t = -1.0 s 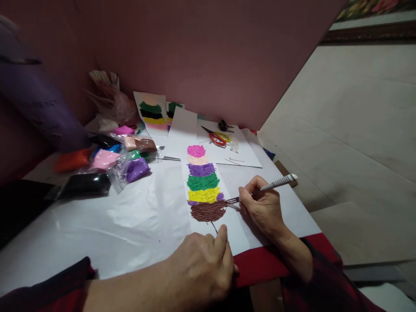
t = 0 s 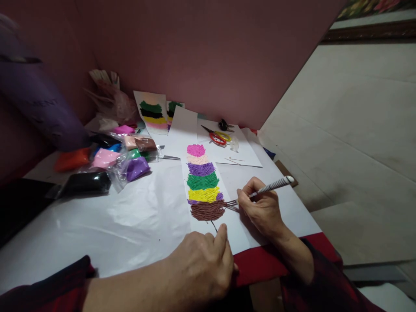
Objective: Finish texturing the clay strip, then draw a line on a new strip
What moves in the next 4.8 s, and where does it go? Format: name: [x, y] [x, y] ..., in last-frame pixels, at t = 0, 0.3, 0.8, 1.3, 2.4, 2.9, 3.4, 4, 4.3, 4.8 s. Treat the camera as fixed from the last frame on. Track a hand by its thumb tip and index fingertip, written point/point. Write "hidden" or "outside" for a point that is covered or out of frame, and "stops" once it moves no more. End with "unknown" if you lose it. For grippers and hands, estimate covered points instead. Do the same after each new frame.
right hand: [239, 190]/[247, 200] [237, 192]/[247, 203] [242, 191]/[251, 203] [230, 194]/[241, 203] [238, 189]/[248, 196] [238, 186]/[248, 195] [235, 187]/[244, 196] [230, 187]/[239, 196] [234, 186]/[243, 194] [241, 184]/[250, 194]

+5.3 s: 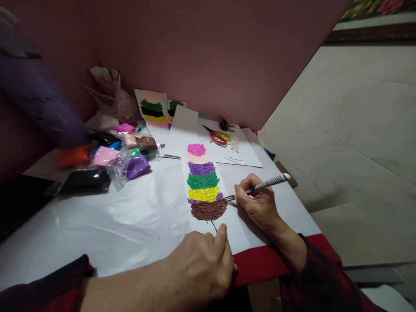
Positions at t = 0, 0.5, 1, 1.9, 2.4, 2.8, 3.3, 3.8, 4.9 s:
fork with striped white handle: [257, 187] [269, 195] [264, 198] [266, 195] [261, 198] [253, 200] [254, 195] [256, 192] [263, 201]
left hand: [235, 264]/[230, 243] [235, 264]/[229, 242] [232, 261]/[228, 242] [234, 263]/[228, 243] [227, 260]/[226, 245] [231, 260]/[228, 244] [225, 260]/[227, 246] [227, 260]/[227, 247] [228, 263]/[227, 247]
right hand: [236, 186]/[244, 195] [242, 190]/[254, 203] [238, 194]/[249, 206] [243, 189]/[250, 202] [233, 195]/[244, 206] [225, 199]/[233, 208] [230, 196]/[238, 205] [236, 195]/[245, 203] [234, 199]/[245, 210]

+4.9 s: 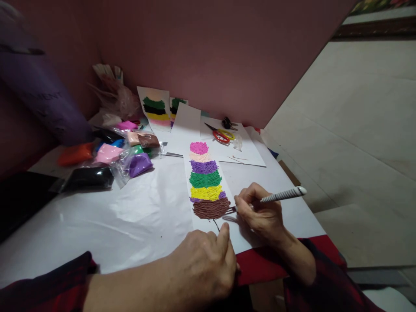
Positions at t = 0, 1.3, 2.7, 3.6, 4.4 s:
fork with striped white handle: [266, 200] [263, 195] [219, 157] [190, 190] [191, 188]
left hand: [230, 262]/[229, 246] [230, 261]/[230, 243] [210, 189]/[210, 191] [209, 204]/[203, 210] [203, 203]/[201, 210]
right hand: [237, 198]/[248, 209] [242, 195]/[252, 205] [224, 189]/[222, 195] [219, 261]/[250, 269] [216, 261]/[238, 266]

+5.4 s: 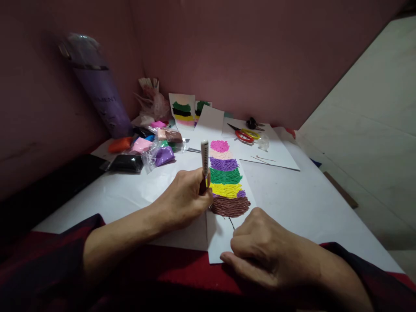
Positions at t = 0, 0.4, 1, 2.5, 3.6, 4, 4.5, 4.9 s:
fork with striped white handle: [205, 172] [206, 172] [198, 164] [206, 173] [204, 169] [198, 162] [201, 168] [203, 170]
left hand: [210, 191]/[207, 196] [207, 191]/[203, 195] [205, 183]/[203, 189] [211, 194]/[206, 200] [203, 187]/[200, 193] [204, 181]/[202, 188] [208, 183]/[203, 191] [206, 184]/[202, 192]

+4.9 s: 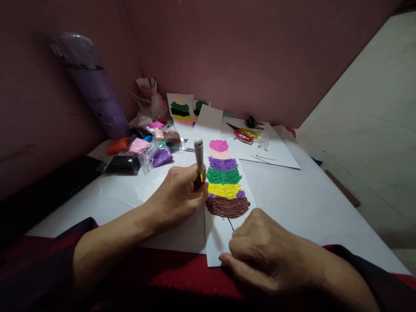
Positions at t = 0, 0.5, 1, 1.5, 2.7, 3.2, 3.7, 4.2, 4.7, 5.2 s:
fork with striped white handle: [201, 170] [201, 170] [198, 171] [209, 180] [203, 170] [202, 171] [190, 161] [201, 174] [212, 187] [213, 186]
left hand: [204, 185]/[200, 192] [202, 181]/[199, 191] [209, 183]/[205, 193] [215, 194]/[215, 202] [203, 185]/[201, 193] [201, 184]/[200, 193] [202, 175]/[200, 184] [210, 191]/[209, 202] [220, 200]/[219, 213] [223, 201]/[220, 214]
right hand: [225, 260]/[254, 273] [226, 259]/[253, 274] [226, 258]/[253, 273] [228, 257]/[254, 270] [228, 258]/[254, 271] [228, 258]/[255, 273] [229, 259]/[254, 272] [229, 283]/[259, 295] [228, 282]/[254, 293] [227, 282]/[255, 291]

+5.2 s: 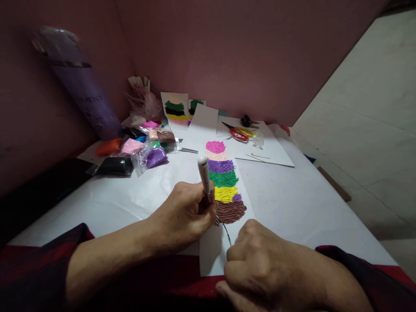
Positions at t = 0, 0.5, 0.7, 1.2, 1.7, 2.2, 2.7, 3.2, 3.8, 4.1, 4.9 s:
fork with striped white handle: [207, 187] [202, 179] [200, 176] [199, 173] [199, 172] [182, 169] [225, 191] [310, 222] [281, 212] [278, 209] [277, 208]
left hand: [218, 202]/[215, 216] [206, 199]/[205, 209] [202, 198]/[201, 207] [202, 196]/[196, 205] [198, 193]/[194, 201] [204, 172]/[201, 193] [241, 200]/[231, 208] [231, 276]/[237, 267] [252, 285]/[244, 279] [251, 303]/[264, 278] [253, 307]/[269, 287]
right hand: [223, 284]/[251, 292] [224, 283]/[251, 293] [225, 286]/[251, 294] [224, 285]/[250, 296] [224, 284]/[250, 295] [239, 237]/[263, 270] [238, 204]/[236, 211] [259, 216]/[262, 228] [243, 211]/[247, 222] stops

